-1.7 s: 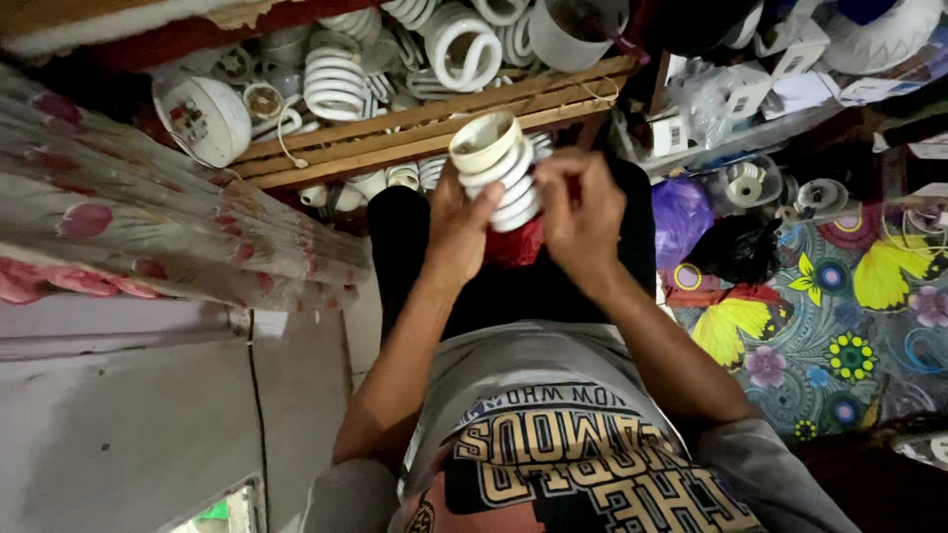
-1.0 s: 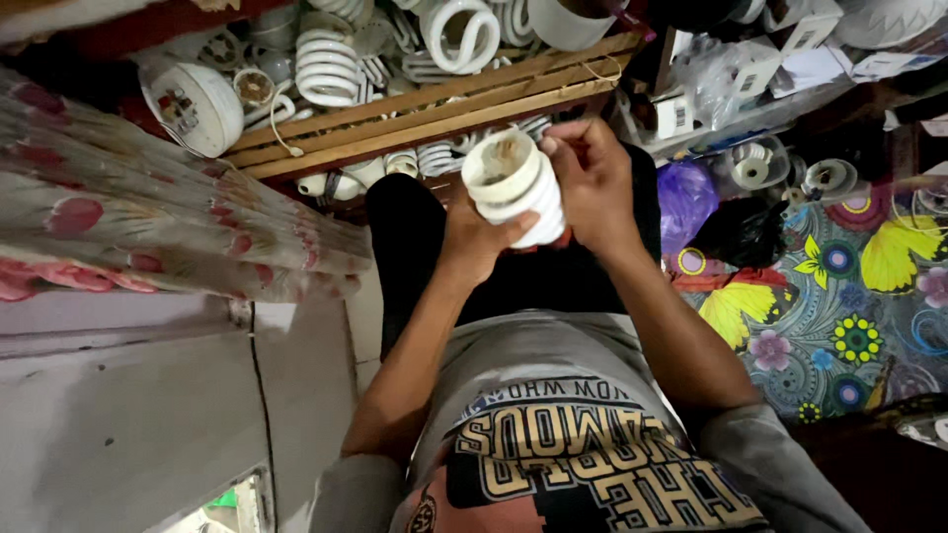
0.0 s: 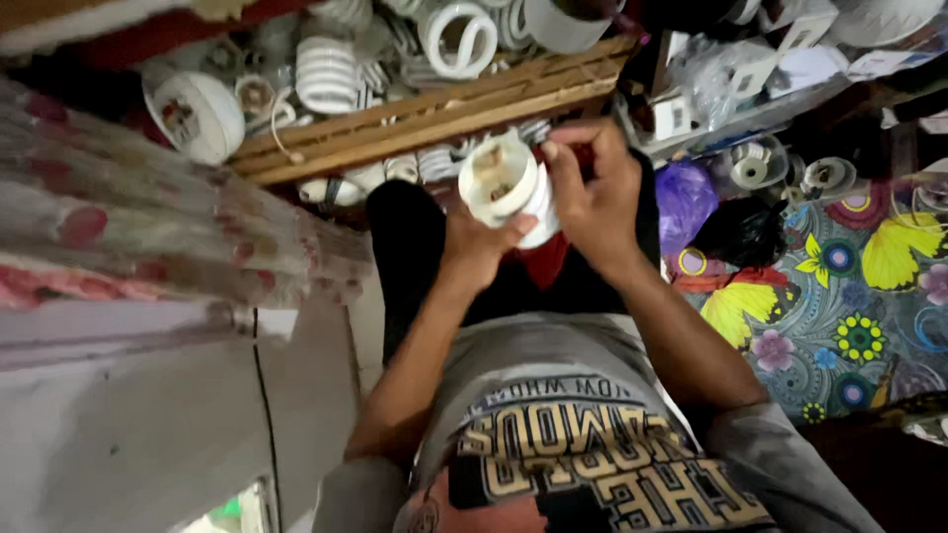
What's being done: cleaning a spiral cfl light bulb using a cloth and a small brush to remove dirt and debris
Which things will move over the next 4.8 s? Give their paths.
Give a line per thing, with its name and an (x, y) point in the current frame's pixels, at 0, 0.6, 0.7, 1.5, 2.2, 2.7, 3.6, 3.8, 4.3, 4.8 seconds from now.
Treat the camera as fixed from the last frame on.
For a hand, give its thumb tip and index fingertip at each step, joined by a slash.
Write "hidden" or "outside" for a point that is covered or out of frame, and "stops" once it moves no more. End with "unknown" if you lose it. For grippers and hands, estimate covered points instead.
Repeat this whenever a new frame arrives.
white spiral CFL bulb: (507, 190) (511, 207) (517, 203) (501, 218) (516, 240) (497, 209) (500, 216) (499, 213) (492, 209) (500, 213)
small red cloth: (551, 249) (560, 261) (565, 258) (563, 220) (569, 182) (536, 188) (540, 185) (537, 172) (535, 201) (545, 169)
left hand: (535, 221)/(493, 162) (537, 231)/(492, 155) (548, 239)/(505, 157) (503, 216)/(488, 167) (497, 220)/(528, 187) (507, 211)/(485, 149) (464, 185)/(471, 227) (496, 201)/(486, 150) (489, 193)/(478, 146) (507, 198)/(485, 149)
right hand: (559, 143)/(562, 140) (561, 177)/(563, 184) (564, 161)/(564, 160) (547, 172)/(553, 155) (593, 142)/(588, 119) (547, 187)/(539, 178) (545, 183)/(550, 170) (541, 172)/(533, 169) (531, 211)/(523, 213) (543, 175)/(542, 179)

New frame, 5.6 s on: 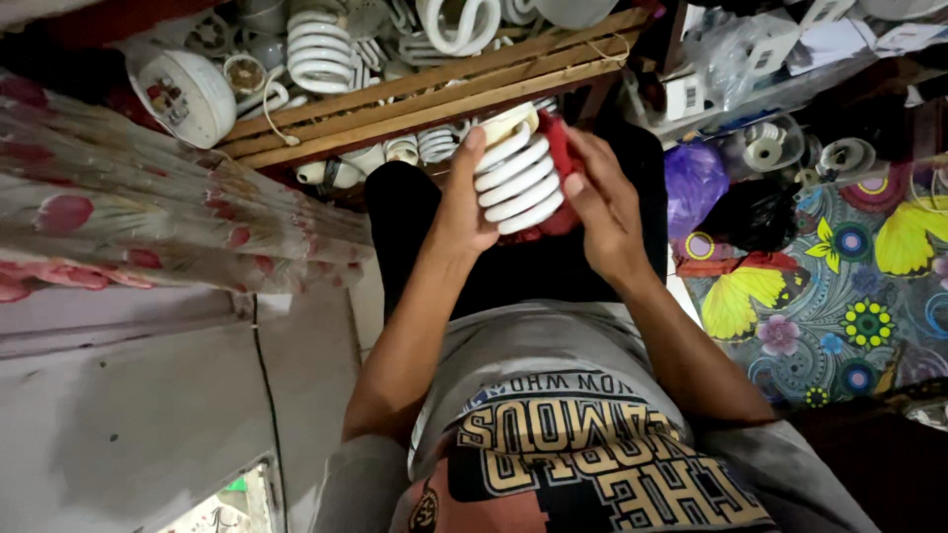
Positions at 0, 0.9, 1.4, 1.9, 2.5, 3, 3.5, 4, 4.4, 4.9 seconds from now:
white spiral CFL bulb: (514, 170) (533, 169) (521, 173) (525, 174) (533, 177) (529, 179) (531, 182) (542, 185) (530, 169) (531, 183)
small red cloth: (558, 178) (579, 150) (549, 141) (550, 140) (520, 187) (517, 190) (534, 170) (578, 137) (520, 188) (556, 141)
left hand: (484, 109)/(485, 167) (523, 143)/(508, 120) (511, 143)/(509, 130) (503, 140)/(532, 134) (504, 144)/(549, 142) (502, 125)/(534, 145) (520, 129)/(524, 133) (513, 129)/(533, 136) (516, 128)/(528, 149) (505, 135)/(530, 145)
right hand: (571, 172)/(564, 130) (590, 121)/(584, 125) (571, 149)/(561, 156) (576, 153)/(566, 160) (538, 205)/(528, 208) (533, 196)/(529, 189) (558, 173)/(553, 175) (600, 136)/(590, 129) (527, 204)/(519, 205) (580, 134)/(567, 131)

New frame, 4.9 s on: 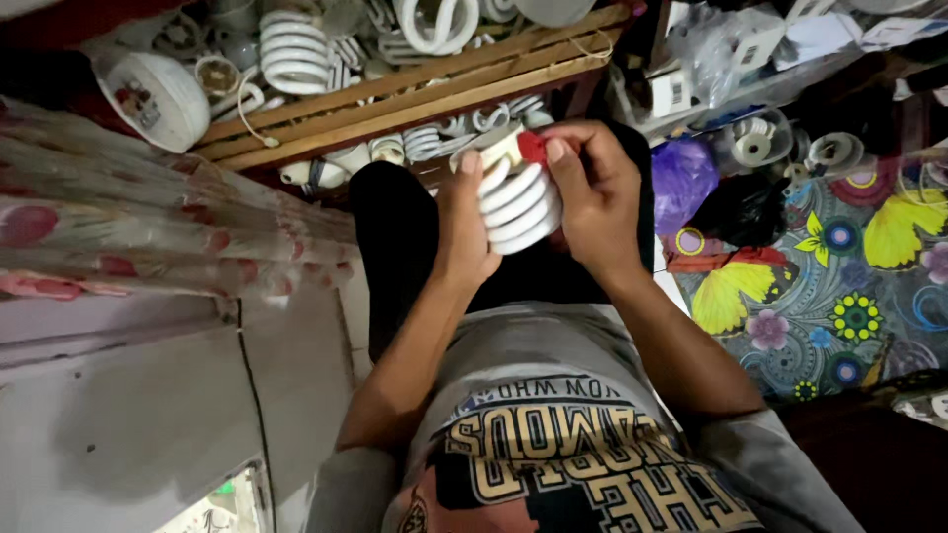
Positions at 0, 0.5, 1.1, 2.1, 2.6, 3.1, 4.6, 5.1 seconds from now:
white spiral CFL bulb: (511, 190) (497, 160) (494, 154) (490, 174) (497, 166) (485, 158) (464, 144) (482, 159)
small red cloth: (533, 148) (484, 179) (491, 175) (502, 167) (522, 137) (477, 187) (502, 185) (519, 123)
left hand: (482, 141)/(509, 150) (474, 136)/(474, 127) (484, 134)/(466, 126) (470, 136)/(478, 132) (468, 121)/(479, 139) (459, 122)/(474, 138) (472, 136)/(450, 117) (503, 153)/(452, 114)
right hand: (557, 141)/(544, 138) (493, 191)/(482, 193) (496, 185)/(493, 183) (528, 161)/(518, 166) (548, 129)/(535, 124) (495, 189)/(486, 185) (499, 207)/(493, 157) (535, 108)/(508, 85)

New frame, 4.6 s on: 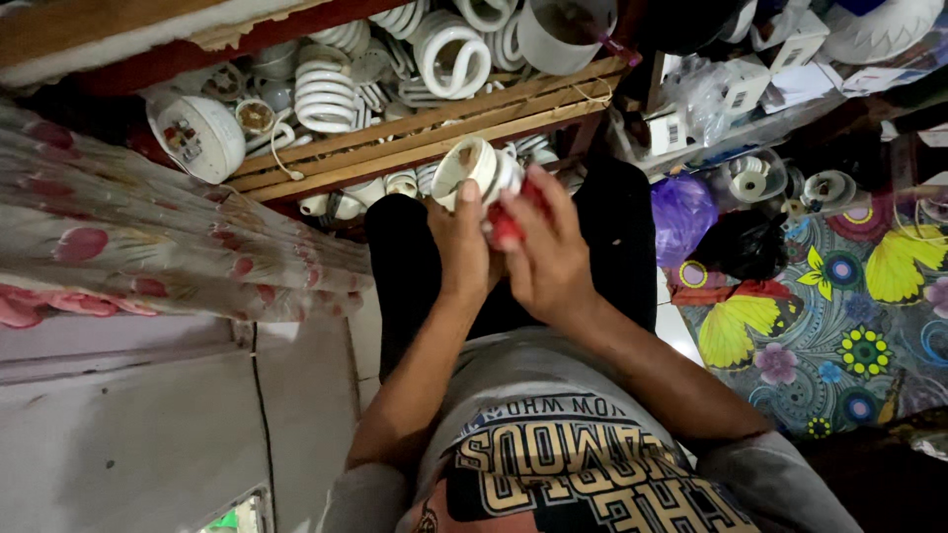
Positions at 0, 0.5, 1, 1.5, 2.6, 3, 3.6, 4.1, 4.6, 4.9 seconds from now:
white spiral CFL bulb: (477, 181) (493, 195) (512, 203) (512, 206) (463, 210) (431, 181) (376, 129) (380, 110) (379, 103) (379, 99)
small red cloth: (512, 216) (528, 162) (546, 167) (550, 185) (497, 180) (468, 151) (436, 138) (424, 139) (424, 122) (425, 117)
left hand: (485, 174)/(464, 157) (512, 189)/(466, 155) (535, 221)/(480, 154) (537, 215)/(494, 173) (473, 197)/(442, 177) (435, 176)/(402, 159) (380, 136)/(335, 123) (408, 131)/(352, 124) (401, 123)/(344, 108) (399, 119)/(338, 100)
right hand: (510, 235)/(505, 191) (542, 150)/(518, 130) (572, 157)/(545, 131) (568, 187)/(552, 156) (506, 196)/(510, 154) (481, 151)/(478, 118) (430, 114)/(435, 105) (413, 115)/(421, 103) (410, 98)/(421, 87) (407, 100)/(417, 83)

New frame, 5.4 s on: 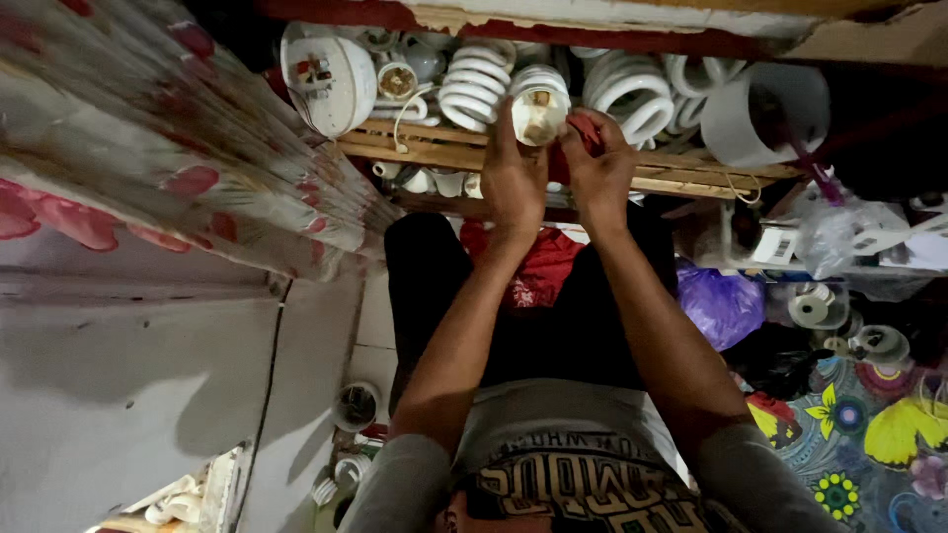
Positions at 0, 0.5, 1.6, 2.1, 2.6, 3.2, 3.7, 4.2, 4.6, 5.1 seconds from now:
small red cloth: (575, 145) (566, 144) (561, 146) (556, 148) (570, 170) (662, 293) (714, 383) (711, 391) (708, 384) (705, 395)
white spiral CFL bulb: (476, 83) (476, 83) (476, 83) (467, 82) (491, 133) (587, 215) (670, 258) (684, 262) (701, 269) (683, 267)
left hand: (545, 146)/(507, 100) (543, 148)/(502, 110) (496, 116)/(480, 106) (484, 117)/(480, 116) (487, 169)/(482, 162) (547, 227)/(548, 217) (650, 232)/(635, 222) (671, 251)/(649, 241) (677, 267)/(656, 250) (672, 248)/(678, 228)
right hand: (565, 128)/(571, 114) (558, 130)/(565, 114) (553, 128)/(569, 109) (551, 130)/(566, 111) (561, 140)/(569, 124) (617, 262)/(635, 254) (675, 318)/(693, 320) (674, 324)/(691, 326) (682, 327)/(696, 322) (653, 338)/(662, 331)

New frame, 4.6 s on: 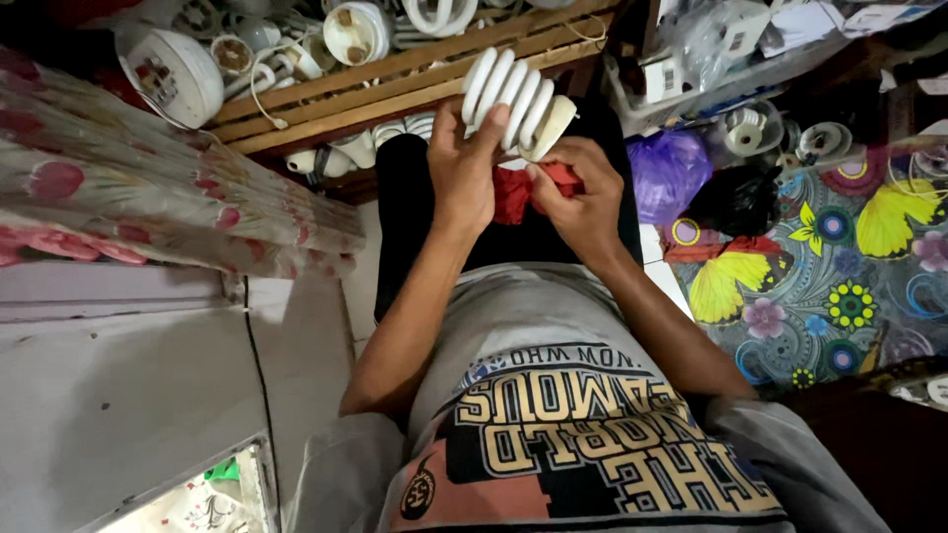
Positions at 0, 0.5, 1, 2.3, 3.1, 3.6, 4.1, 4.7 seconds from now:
small red cloth: (532, 188) (526, 194) (577, 133) (553, 101) outside stops
white spiral CFL bulb: (517, 104) (509, 112) (505, 117) (517, 117) (558, 31) (531, 39) (540, 26) (526, 11)
left hand: (499, 112)/(482, 108) (487, 96)/(498, 82) (484, 97)/(509, 80) (520, 77)/(522, 92) (472, 10)/(518, 13) (518, 38)/(489, 12) (515, 16)/(513, 3) outside
right hand: (534, 167)/(540, 156) (507, 186)/(511, 175) (607, 113)/(596, 102) (568, 106)/(557, 96) (610, 11)/(591, 23) (617, 23)/(599, 30) outside outside

